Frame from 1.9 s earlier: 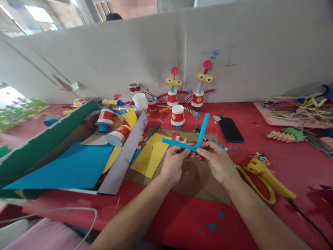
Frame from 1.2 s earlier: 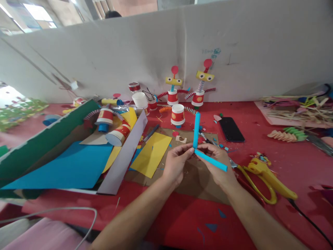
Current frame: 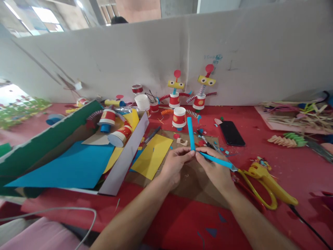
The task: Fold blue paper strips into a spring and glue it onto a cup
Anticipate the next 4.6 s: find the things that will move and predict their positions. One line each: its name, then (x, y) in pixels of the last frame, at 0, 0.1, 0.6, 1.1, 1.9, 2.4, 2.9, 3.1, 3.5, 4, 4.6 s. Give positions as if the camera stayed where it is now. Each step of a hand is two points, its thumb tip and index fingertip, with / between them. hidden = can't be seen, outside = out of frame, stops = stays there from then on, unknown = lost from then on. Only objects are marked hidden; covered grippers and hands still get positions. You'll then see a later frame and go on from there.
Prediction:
joined blue paper strips: (195, 150) (194, 150) (189, 152) (194, 151) (192, 150) (190, 151) (189, 150) (195, 154) (196, 155) (196, 160) (190, 150)
left hand: (197, 152)/(196, 152) (197, 152)/(194, 152) (194, 151)/(189, 153) (198, 153)/(195, 153) (194, 151)/(192, 151) (195, 151)/(192, 152) (192, 152)/(194, 152) (195, 159)/(199, 159) (195, 160)/(198, 165) (196, 164)/(200, 167) (191, 149)/(190, 148)
right hand: (197, 153)/(194, 152) (197, 153)/(193, 152) (191, 157)/(188, 153) (197, 152)/(194, 152) (195, 153)/(191, 149) (194, 156)/(190, 150) (200, 151)/(200, 147) (194, 155)/(194, 157) (194, 156)/(193, 154) (202, 150)/(202, 149) (193, 157)/(192, 147)

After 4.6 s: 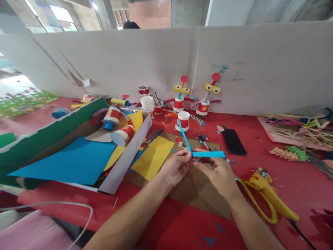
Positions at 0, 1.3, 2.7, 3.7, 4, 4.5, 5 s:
left hand: (194, 153)/(193, 153) (196, 154)/(192, 155) (195, 154)/(193, 153) (199, 158)/(194, 150) stops
right hand: (195, 162)/(194, 151) (197, 160)/(196, 156) (198, 158)/(195, 155) (200, 156)/(198, 157) (200, 157)/(197, 159) (201, 156)/(199, 159) (199, 156)/(198, 156)

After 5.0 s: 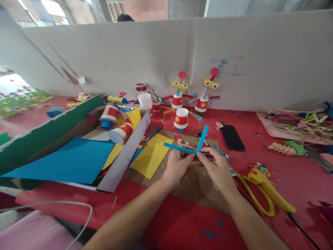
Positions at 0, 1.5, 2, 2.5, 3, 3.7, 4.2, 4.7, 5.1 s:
left hand: (198, 154)/(195, 150) (195, 150)/(190, 148) (199, 154)/(199, 151) (199, 154)/(198, 155) (198, 153)/(194, 153) (195, 153)/(194, 154) (192, 149)/(190, 148) stops
right hand: (198, 153)/(197, 153) (198, 152)/(196, 147) (198, 154)/(194, 151) (198, 153)/(197, 155) (198, 152)/(197, 154) (207, 147)/(204, 148) (214, 146)/(209, 147) (196, 158)/(195, 153) (199, 156)/(196, 153)

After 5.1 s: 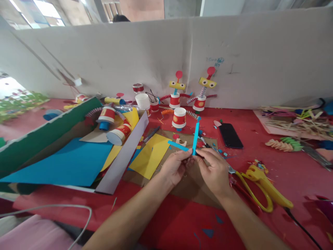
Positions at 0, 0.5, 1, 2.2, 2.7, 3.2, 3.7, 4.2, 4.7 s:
left hand: (192, 149)/(192, 152) (191, 152)/(192, 148) (193, 154)/(191, 149) (195, 150)/(193, 151) (197, 154)/(195, 151) (196, 154)/(193, 149) (197, 155)/(193, 152) (196, 152)/(193, 150) (194, 151)/(191, 147)

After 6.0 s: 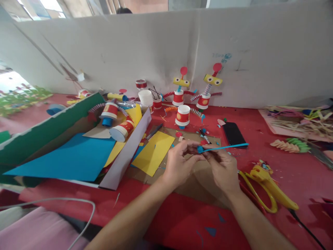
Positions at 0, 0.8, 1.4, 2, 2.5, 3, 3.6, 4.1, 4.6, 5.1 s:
left hand: (203, 156)/(200, 145) (202, 154)/(203, 151) (195, 159)/(201, 154) (198, 149)/(197, 145) (199, 146)/(199, 150) (200, 149)/(201, 149) (201, 152)/(197, 150) (200, 151)/(194, 148) (199, 150)/(194, 146) (201, 152)/(198, 147)
right hand: (203, 153)/(202, 146) (202, 158)/(202, 152) (202, 156)/(201, 157) (199, 152)/(199, 147) (202, 150)/(201, 150) (202, 149)/(202, 149) (200, 152)/(200, 151) (200, 152)/(198, 150) (200, 151)/(195, 149) (201, 152)/(200, 149)

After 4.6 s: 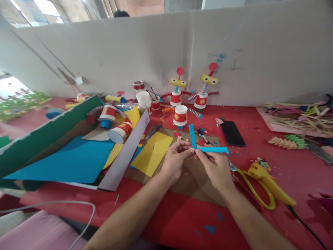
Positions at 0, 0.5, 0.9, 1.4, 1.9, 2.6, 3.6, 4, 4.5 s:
left hand: (196, 149)/(191, 145) (198, 152)/(195, 147) (196, 148)/(195, 145) (195, 149)/(194, 145) (197, 151)/(196, 143) (197, 150)/(194, 146) (196, 148)/(195, 149) stops
right hand: (197, 151)/(193, 149) (198, 151)/(197, 148) (196, 155)/(196, 150) (195, 153)/(193, 149) (198, 153)/(193, 149) (199, 153)/(197, 152) (199, 148)/(197, 149) (198, 149)/(196, 149) (199, 149)/(200, 148)

